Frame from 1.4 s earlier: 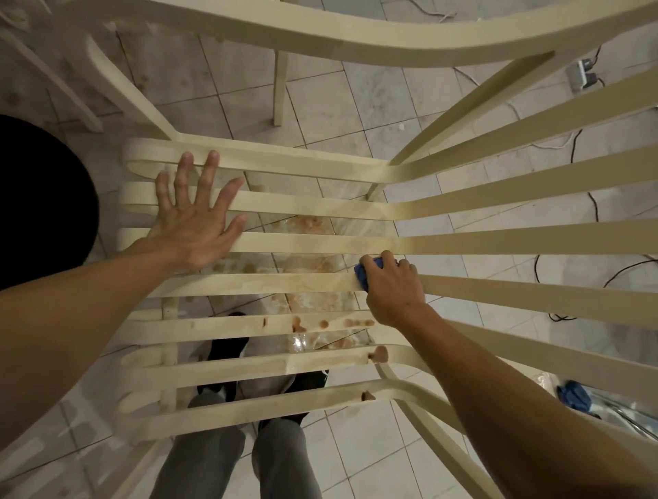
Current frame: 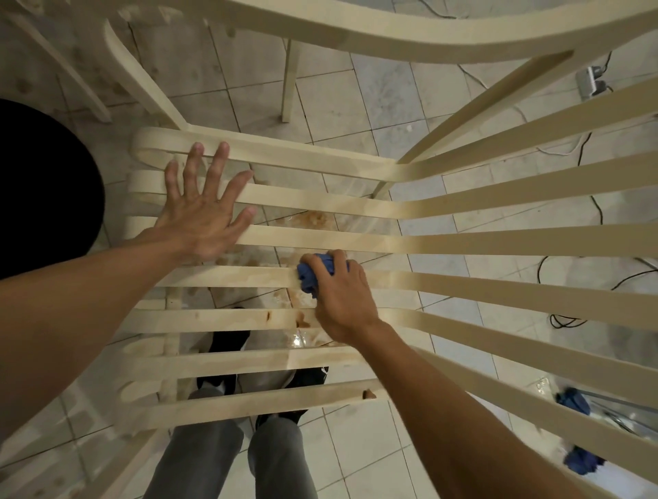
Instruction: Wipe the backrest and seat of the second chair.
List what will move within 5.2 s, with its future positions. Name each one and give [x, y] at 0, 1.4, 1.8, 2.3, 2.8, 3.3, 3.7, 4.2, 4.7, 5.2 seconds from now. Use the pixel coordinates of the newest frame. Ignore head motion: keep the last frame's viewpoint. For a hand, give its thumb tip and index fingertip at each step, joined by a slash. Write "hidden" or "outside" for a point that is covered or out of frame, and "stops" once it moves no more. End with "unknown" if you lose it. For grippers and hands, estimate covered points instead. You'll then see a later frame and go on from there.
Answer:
small blue cleaning cloth: [314, 272] [257, 271] [317, 272] [243, 269] [254, 269] [240, 273] [177, 268] [177, 266] [190, 270] [123, 257]
left hand: [254, 208]/[245, 169] [249, 203]/[246, 165] [226, 193]/[236, 163] [128, 241]/[126, 231] [114, 246]/[133, 250] [111, 267]/[137, 266] [108, 267]/[143, 267] [111, 268]/[139, 264] [108, 272]/[142, 270] [130, 281]/[141, 274]
right hand: [318, 295]/[305, 258] [262, 292]/[250, 256] [317, 286]/[307, 261] [244, 281]/[231, 257] [239, 283]/[240, 259] [236, 277]/[240, 246] [169, 273]/[177, 245] [165, 274]/[179, 251] [182, 275]/[190, 252] [114, 270]/[128, 250]

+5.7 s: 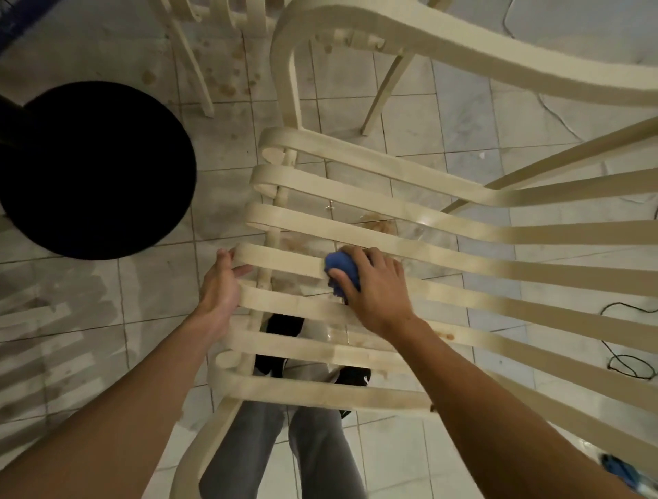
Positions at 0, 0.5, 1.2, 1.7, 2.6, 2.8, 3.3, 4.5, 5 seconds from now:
small blue cleaning cloth: [341, 270] [455, 291] [464, 327] [457, 327] [451, 325] [431, 322] [435, 322] [417, 316] [442, 324]
left hand: [219, 248]/[240, 246] [229, 250]/[234, 253] [338, 239]/[344, 203] stops
right hand: [336, 268]/[342, 252] [457, 294]/[456, 276] [463, 334]/[461, 309] [459, 333]/[454, 311] [457, 345]/[449, 314] [437, 334]/[430, 306] [438, 332]/[431, 305] [424, 331]/[422, 302] [456, 343]/[442, 313]

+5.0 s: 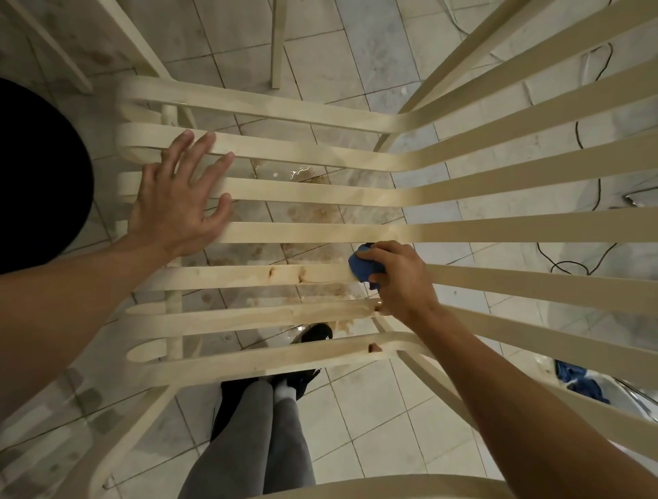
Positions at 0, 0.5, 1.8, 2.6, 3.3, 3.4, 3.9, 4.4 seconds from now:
small blue cleaning cloth: [365, 264] [320, 267] [290, 266] [289, 268] [280, 269] [229, 269] [192, 272] [214, 271]
left hand: [226, 194]/[225, 150] [225, 193]/[223, 149] [227, 193]/[226, 151] [226, 193]/[225, 152] [220, 192]/[224, 152] [199, 183]/[199, 144] [114, 271]/[141, 272] [114, 270]/[137, 269]
right hand: [381, 280]/[364, 253] [330, 290]/[318, 271] [300, 282]/[288, 263] [298, 283]/[285, 262] [282, 288]/[272, 264] [230, 291]/[220, 265] [196, 289]/[183, 266] [221, 289]/[207, 266]

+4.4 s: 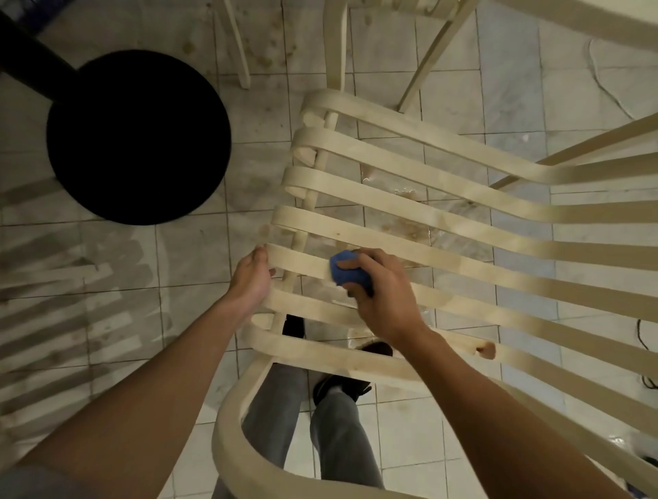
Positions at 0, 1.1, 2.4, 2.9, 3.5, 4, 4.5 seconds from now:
small blue cleaning cloth: [349, 270] [278, 214] [330, 268] [269, 257] [443, 297] [504, 349] [473, 340]
left hand: [257, 244]/[267, 247] [258, 243]/[274, 250] [242, 241]/[269, 243] [239, 241]/[278, 252] [365, 249]/[361, 223] [397, 280]/[400, 230] [396, 284]/[400, 232]
right hand: [350, 288]/[344, 264] [279, 226]/[269, 208] [329, 281]/[325, 257] [269, 266]/[263, 244] [440, 310]/[437, 284] [521, 366]/[507, 341] [479, 357]/[468, 331]

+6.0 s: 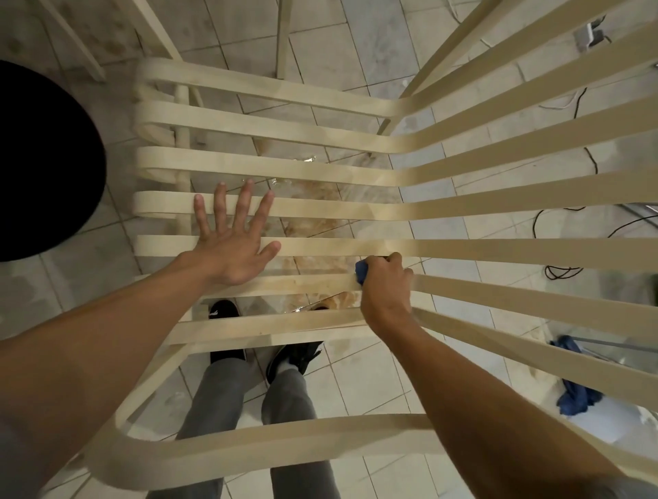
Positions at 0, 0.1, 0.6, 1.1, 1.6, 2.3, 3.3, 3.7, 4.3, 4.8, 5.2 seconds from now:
small blue cleaning cloth: [363, 272] [340, 271] [357, 274] [285, 277] [346, 275] [364, 276] [223, 279] [277, 280] [154, 279] [204, 279] [138, 284]
left hand: [281, 243]/[270, 192] [281, 243]/[270, 192] [280, 242]/[269, 191] [281, 241]/[269, 190] [281, 241]/[269, 190] [280, 239]/[267, 189] [145, 253]/[132, 237] [132, 260]/[157, 277] [113, 260]/[160, 271] [92, 261]/[150, 275] [88, 264]/[159, 272]
right hand: [378, 293]/[364, 275] [353, 293]/[344, 274] [377, 288]/[358, 258] [292, 287]/[280, 263] [353, 283]/[338, 261] [364, 285]/[354, 263] [220, 284]/[217, 261] [274, 287]/[268, 263] [149, 289]/[151, 265] [198, 290]/[198, 263] [135, 296]/[133, 267]

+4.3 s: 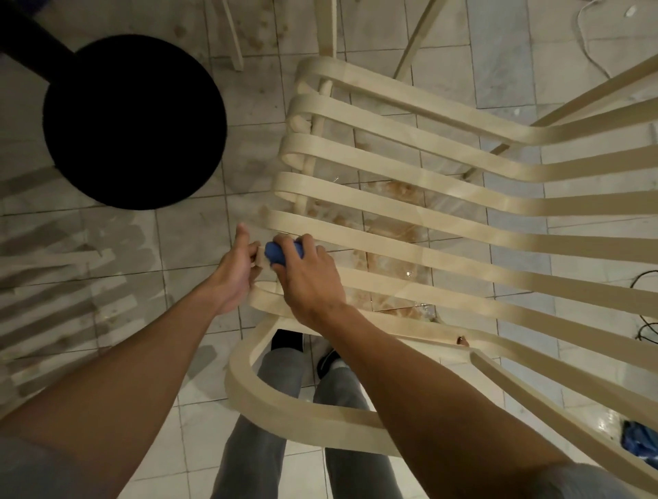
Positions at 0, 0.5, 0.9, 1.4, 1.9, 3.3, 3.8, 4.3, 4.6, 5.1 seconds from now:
small blue cleaning cloth: [280, 252] [320, 262] [266, 253] [404, 284] [443, 290] [477, 333] [447, 328] [453, 331] [466, 330] [439, 334]
left hand: [245, 227]/[270, 246] [231, 225]/[262, 248] [228, 227]/[273, 247] [242, 229]/[262, 244] [249, 222]/[268, 244] [370, 258]/[375, 204] stops
right hand: [276, 260]/[279, 239] [314, 271]/[317, 246] [263, 264]/[264, 237] [401, 295]/[400, 272] [448, 303]/[443, 281] [492, 350]/[482, 334] [452, 341]/[439, 317] [464, 343]/[455, 320] [471, 350]/[469, 331] [445, 348]/[427, 314]

